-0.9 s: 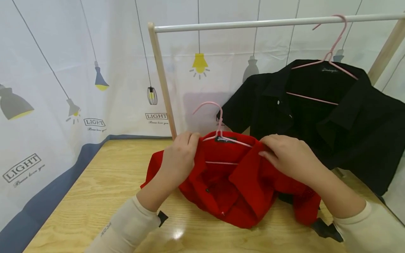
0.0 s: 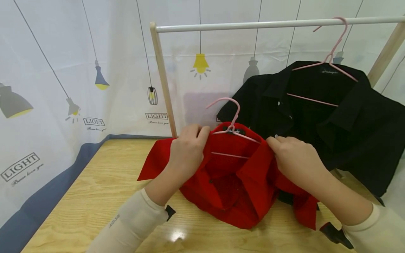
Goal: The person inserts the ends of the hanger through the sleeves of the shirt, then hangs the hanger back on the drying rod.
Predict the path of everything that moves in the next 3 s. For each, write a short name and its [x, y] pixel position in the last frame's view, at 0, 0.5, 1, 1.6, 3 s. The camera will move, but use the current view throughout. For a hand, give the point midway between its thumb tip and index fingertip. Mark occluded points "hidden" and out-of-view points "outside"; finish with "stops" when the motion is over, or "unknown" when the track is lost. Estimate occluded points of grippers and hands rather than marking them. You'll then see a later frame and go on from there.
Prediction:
red shirt: [233, 180] [235, 178] [240, 175] [248, 166] [252, 134]
pink wire hanger: [231, 129] [238, 128] [249, 123] [271, 106] [267, 47]
left hand: [206, 134] [212, 129] [209, 126] [182, 112] [170, 96]
right hand: [270, 148] [273, 147] [284, 151] [301, 140] [302, 84]

